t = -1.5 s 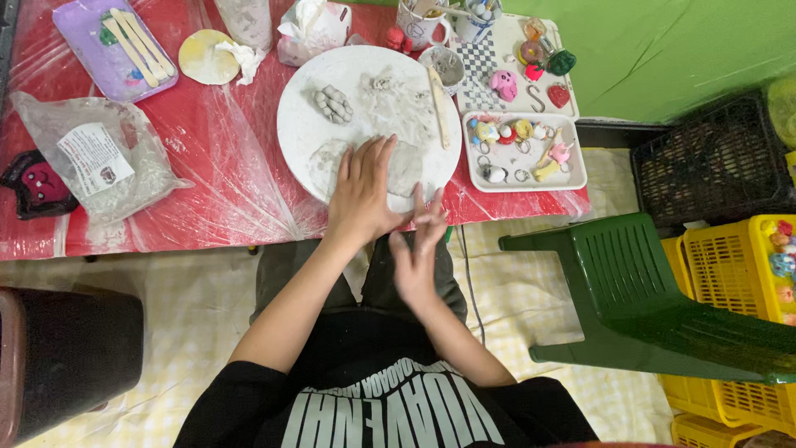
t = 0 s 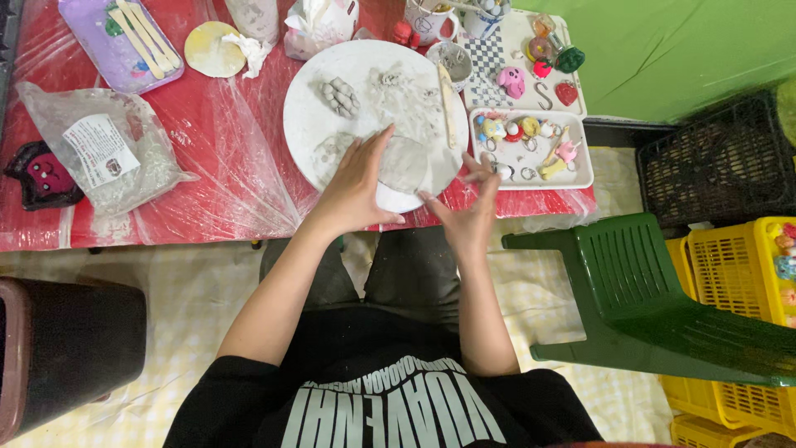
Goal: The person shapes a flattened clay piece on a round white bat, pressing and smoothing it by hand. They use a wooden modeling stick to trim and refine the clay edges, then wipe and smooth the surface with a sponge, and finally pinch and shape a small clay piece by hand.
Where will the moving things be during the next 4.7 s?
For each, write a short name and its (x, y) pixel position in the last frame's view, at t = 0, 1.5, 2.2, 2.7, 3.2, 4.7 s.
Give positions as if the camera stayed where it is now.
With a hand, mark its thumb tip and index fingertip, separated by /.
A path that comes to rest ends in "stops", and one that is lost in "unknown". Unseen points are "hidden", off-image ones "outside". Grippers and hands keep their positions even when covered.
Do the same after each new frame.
flattened gray clay piece: (402, 164) (398, 166) (388, 165) (389, 168) (386, 168) (378, 166)
left hand: (398, 222)/(388, 126) (406, 218)/(382, 126) (390, 203)/(376, 114) (380, 198)/(372, 116) (365, 185)/(369, 108) (361, 180)/(337, 130)
right hand: (422, 191)/(467, 179) (433, 215)/(446, 209) (403, 195)/(417, 133) (403, 201)/(414, 145) (409, 184)/(420, 136) (394, 181)/(418, 153)

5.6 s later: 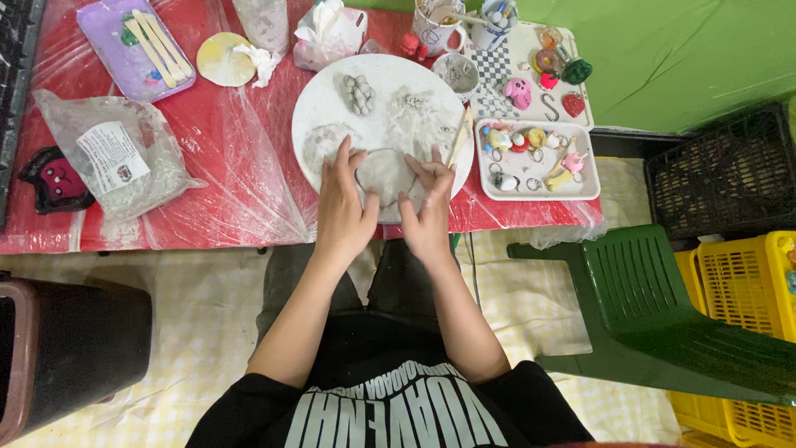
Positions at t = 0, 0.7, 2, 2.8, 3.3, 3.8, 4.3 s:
left hand: (373, 194)/(345, 138) (374, 192)/(357, 135) (391, 210)/(365, 163) (368, 215)/(364, 167) (371, 216)/(378, 171) (386, 217)/(371, 172) (393, 219)/(371, 171)
right hand: (402, 194)/(425, 167) (409, 187)/(428, 153) (409, 230)/(419, 214) (423, 225)/(438, 206) (412, 238)/(422, 222) (430, 213)/(444, 211) (423, 223)/(436, 215)

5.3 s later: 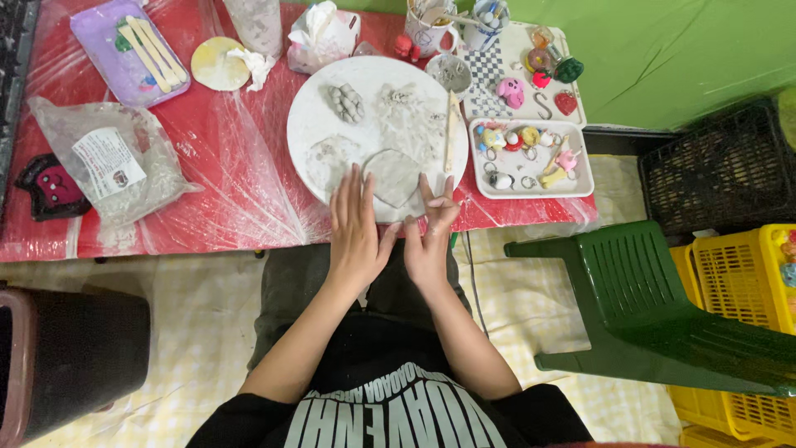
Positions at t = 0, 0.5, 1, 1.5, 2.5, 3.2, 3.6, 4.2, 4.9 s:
left hand: (397, 222)/(366, 173) (410, 223)/(423, 172) (407, 232)/(417, 174) (399, 227)/(410, 168) (398, 220)/(402, 169) (383, 203)/(373, 149) (352, 192)/(347, 152) (357, 192)/(354, 155) (361, 192)/(356, 156)
right hand: (412, 216)/(427, 207) (415, 224)/(433, 211) (417, 222)/(429, 211) (417, 217)/(431, 205) (411, 214)/(430, 173) (413, 194)/(441, 167) (406, 200)/(432, 164) (409, 199)/(415, 164) (402, 208)/(407, 168)

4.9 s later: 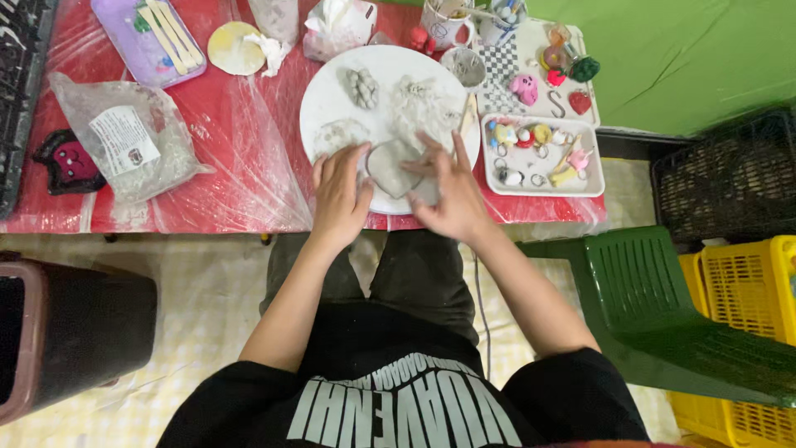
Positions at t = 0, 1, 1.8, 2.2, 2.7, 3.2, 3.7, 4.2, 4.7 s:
flattened gray clay piece: (394, 168) (398, 169) (397, 169) (401, 166) (417, 165) stops
wooden modeling stick: (466, 117) (466, 117) (466, 117) (466, 117) (457, 107) (472, 130) (461, 171) (393, 191) (399, 192)
left hand: (369, 184)/(366, 148) (382, 192)/(376, 152) (382, 211)/(364, 166) (386, 224)/(368, 173) (413, 238)/(389, 188) (400, 214)/(387, 175) (403, 190)/(398, 154) (391, 185)/(398, 162) (389, 196)/(395, 187)
right hand: (409, 201)/(416, 161) (413, 208)/(423, 170) (395, 213)/(399, 166) (412, 214)/(407, 194) (459, 143)/(463, 131) (490, 164)/(494, 152) (496, 200)/(487, 187) (432, 230)/(433, 223) (418, 226)/(409, 218)

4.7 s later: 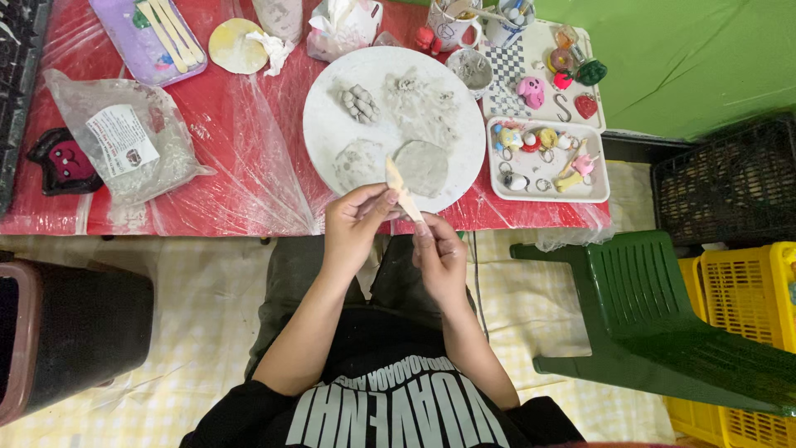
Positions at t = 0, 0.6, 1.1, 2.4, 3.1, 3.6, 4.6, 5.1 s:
flattened gray clay piece: (420, 168) (420, 168) (420, 168) (409, 192) (410, 195) (412, 196) (412, 196) (399, 195)
wooden modeling stick: (404, 195) (464, 172) (520, 197) (441, 170) (443, 181) (451, 189) (456, 199) (515, 168)
left hand: (391, 197)/(397, 188) (357, 169)/(362, 157) (392, 168)/(395, 155) (376, 194)/(386, 172) (375, 193)/(387, 172) (376, 194)/(388, 172) (377, 191)/(392, 170) (360, 179)/(374, 158)
right hand: (420, 228)/(410, 220) (471, 208)/(471, 195) (533, 204)/(534, 196) (442, 170)/(438, 173) (444, 183)/(442, 186) (452, 192)/(451, 193) (459, 204)/(456, 202) (527, 167)/(526, 170)

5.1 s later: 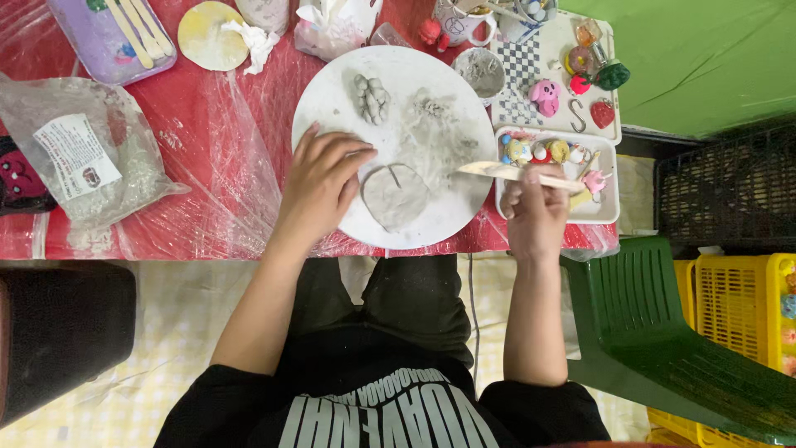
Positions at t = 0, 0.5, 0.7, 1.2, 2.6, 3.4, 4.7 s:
wooden modeling stick: (520, 175) (455, 155) (451, 151) (451, 149) (432, 142) (422, 164) (436, 168)
left hand: (353, 177)/(369, 156) (417, 233)/(395, 147) (413, 228)/(395, 148) (414, 228)/(397, 152) (416, 228)/(393, 158) (412, 229)/(392, 154) (403, 169)/(406, 149)
right hand: (532, 171)/(530, 174) (460, 146)/(460, 151) (453, 142)/(453, 148) (454, 139)/(455, 146) (453, 108)/(433, 130) (500, 90)/(474, 128) (537, 130)/(497, 156)

